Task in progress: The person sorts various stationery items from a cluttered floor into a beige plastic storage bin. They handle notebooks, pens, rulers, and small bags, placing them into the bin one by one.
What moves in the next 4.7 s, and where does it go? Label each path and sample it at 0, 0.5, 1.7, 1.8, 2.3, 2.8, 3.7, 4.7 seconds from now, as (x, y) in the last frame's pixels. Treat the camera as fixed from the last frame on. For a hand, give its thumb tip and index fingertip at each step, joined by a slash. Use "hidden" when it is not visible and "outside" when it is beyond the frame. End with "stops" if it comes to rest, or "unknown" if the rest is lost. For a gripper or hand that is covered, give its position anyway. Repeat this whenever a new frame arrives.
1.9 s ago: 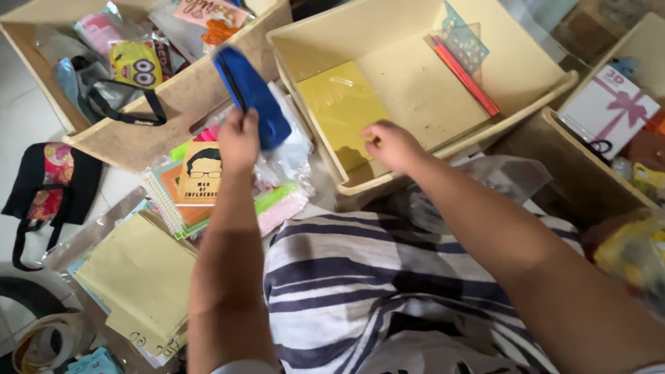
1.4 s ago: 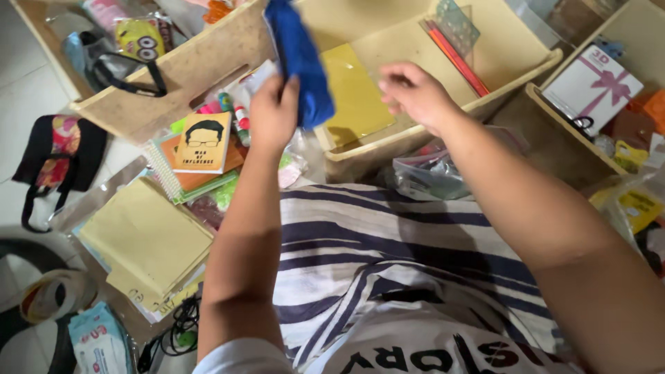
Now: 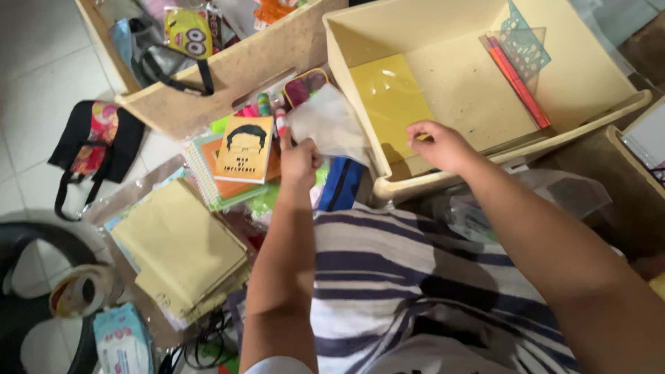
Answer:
pack of clear plastic bags: (327, 123) (383, 145) outside outside outside outside hidden hidden
left hand: (311, 145)/(286, 125) (329, 160)/(316, 103) (535, 126)/(560, 109) (591, 118)/(619, 101) outside outside (599, 111)/(589, 85) (209, 179)/(199, 169)
right hand: (411, 144)/(410, 135) (406, 103)/(373, 102) (598, 167)/(586, 128) (640, 168)/(633, 127) outside outside (632, 121)/(643, 95) (384, 139)/(388, 123)

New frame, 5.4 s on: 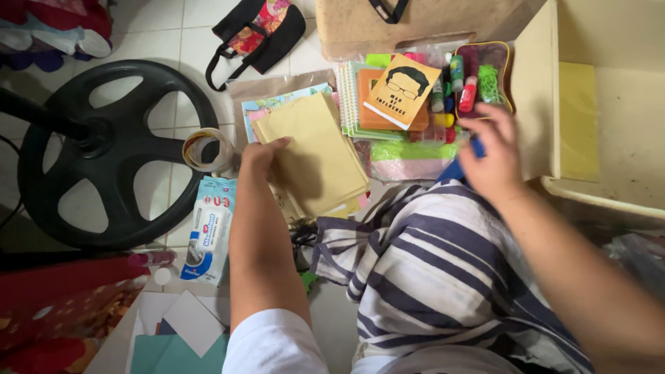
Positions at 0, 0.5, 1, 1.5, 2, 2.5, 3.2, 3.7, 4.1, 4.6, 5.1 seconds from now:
stack of tan paper envelopes: (312, 153) (307, 154) (310, 153) (311, 154) (349, 133) (420, 101) (395, 78) stops
small pink packet in clear plastic: hidden hidden hidden hidden hidden (294, 125) (294, 125) (299, 114) (287, 110) (396, 171) (383, 182)
left hand: (287, 140)/(278, 138) (292, 162)/(287, 148) (290, 152)/(262, 135) (287, 150)/(269, 137) (298, 130)/(291, 94) (385, 100)/(377, 80) (379, 93)/(354, 71) (312, 122)/(281, 109) (305, 125)/(262, 107) (393, 185)/(377, 153) (363, 172)/(358, 153)
right hand: (464, 143)/(463, 125) (413, 159)/(413, 139) (416, 159)/(415, 139) (417, 157)/(417, 137) (417, 135)/(403, 122) (443, 129)/(441, 105) (424, 127)/(437, 104) (411, 127)/(427, 95) (392, 154)/(394, 125) (440, 119)/(449, 107) (414, 131)/(419, 118)

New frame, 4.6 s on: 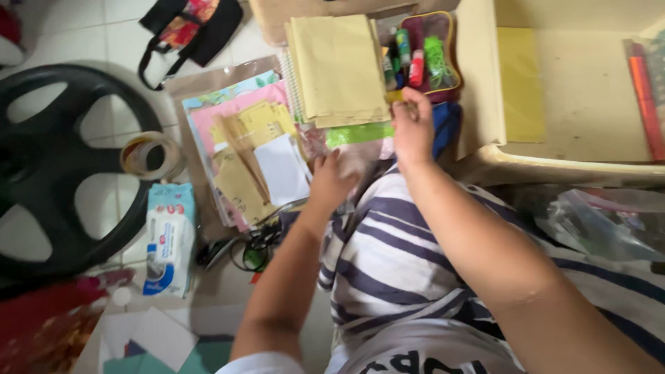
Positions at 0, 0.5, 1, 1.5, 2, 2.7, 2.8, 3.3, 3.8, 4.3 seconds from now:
small pink packet in clear plastic: (355, 163) (346, 174) stops
stack of white cards: (283, 168) (283, 168) (280, 161) (297, 167) (293, 165) (276, 161) (291, 157) (331, 156) (342, 155) (343, 154)
bundle of wooden skewers: (245, 154) (245, 154) (245, 154) (245, 154) (245, 154) (245, 154) (245, 154) (245, 154) (241, 150) (249, 177)
left hand: (358, 176)/(338, 146) (326, 166)/(319, 148) (317, 170)/(272, 138) (310, 173)/(287, 139) (303, 175)/(285, 138) (271, 161)/(265, 144) (290, 160)/(290, 139) (291, 139)/(298, 130) (291, 190)/(278, 143) (269, 157)/(264, 137)
right hand: (394, 105)/(402, 92) (370, 120)/(374, 106) (346, 145)/(344, 137) (344, 144)/(343, 136) (344, 143)/(344, 135) (329, 151)/(328, 136) (316, 155)/(323, 128) (344, 146)/(343, 131) (349, 147)/(350, 132) (350, 146)/(351, 131)

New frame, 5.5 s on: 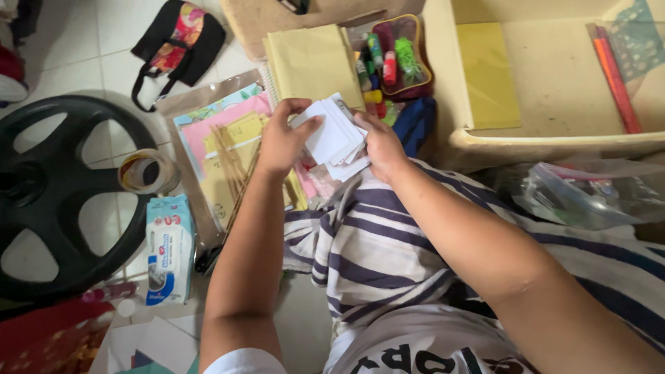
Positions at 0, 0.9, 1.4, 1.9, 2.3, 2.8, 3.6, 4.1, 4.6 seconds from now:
stack of white cards: (332, 135) (433, 172) (416, 179) (386, 130) (387, 74) (397, 75) (527, 88) (493, 157) (473, 154)
left hand: (319, 120)/(308, 104) (406, 180)/(380, 142) (400, 190)/(360, 145) (382, 141)/(373, 113) (377, 97)/(371, 71) (383, 101)/(390, 67) (446, 102)/(455, 86) (505, 121)/(501, 122) (514, 93)/(525, 86)
right hand: (358, 118)/(345, 117) (422, 184)/(446, 143) (412, 184)/(430, 156) (403, 148)/(407, 120) (391, 106)/(394, 77) (404, 91)/(375, 103) (528, 102)/(520, 78) (473, 158)/(464, 148) (460, 148)/(458, 148)

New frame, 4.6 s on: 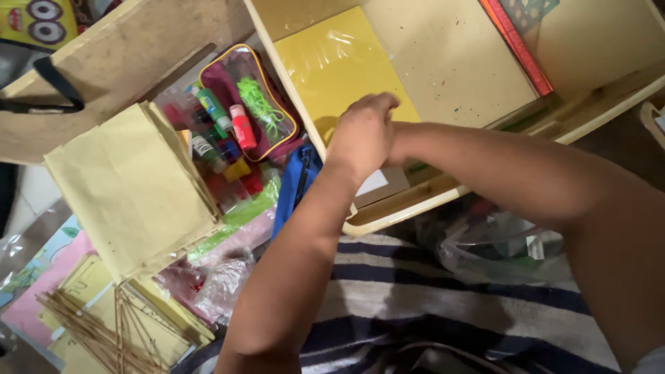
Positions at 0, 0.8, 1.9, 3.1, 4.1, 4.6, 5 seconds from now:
small pink packet in clear plastic: (221, 285) (244, 244) (363, 130) (373, 159) (368, 172) stops
left hand: (384, 117)/(392, 102) (257, 247)/(234, 223) (336, 111)/(323, 81) (368, 88)/(363, 69) (371, 94)/(374, 82) (270, 142)/(274, 130) (166, 255)/(164, 239)
right hand: (367, 165)/(366, 162) (371, 143)/(357, 126) (389, 84)/(388, 63) (374, 155)/(374, 137) (362, 150)/(367, 140) (298, 140)/(293, 126) (187, 253)/(182, 241)

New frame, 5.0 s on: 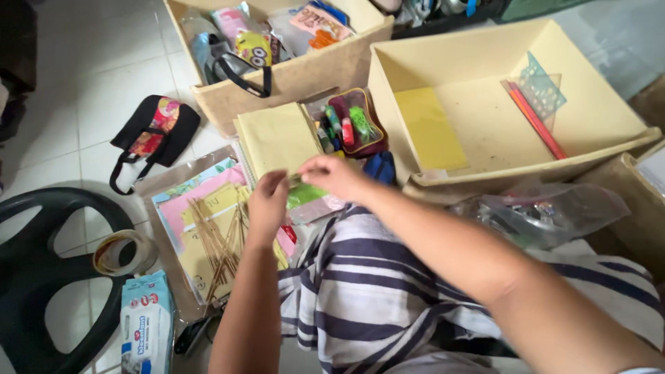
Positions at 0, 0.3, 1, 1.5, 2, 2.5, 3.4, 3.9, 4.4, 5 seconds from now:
bundle of wooden skewers: (218, 244) (218, 244) (219, 234) (225, 232) (165, 215) (295, 122) (407, 136) (405, 143) (416, 140) (354, 133)
left hand: (285, 180)/(284, 173) (247, 220)/(241, 212) (241, 243)/(190, 239) (229, 239)/(223, 236) (185, 209)/(184, 213) (318, 113)/(319, 134) (436, 127)/(434, 153) (434, 119)/(423, 149) (444, 142)/(435, 165) (375, 119)/(380, 144)
right hand: (305, 178)/(302, 172) (292, 195)/(291, 190) (298, 206)/(296, 200) (296, 205)/(295, 199) (298, 198)/(295, 192) (372, 162)/(347, 155) (406, 167)/(390, 158) (414, 179)/(401, 181) (410, 174)/(396, 170) (391, 159)/(384, 150)

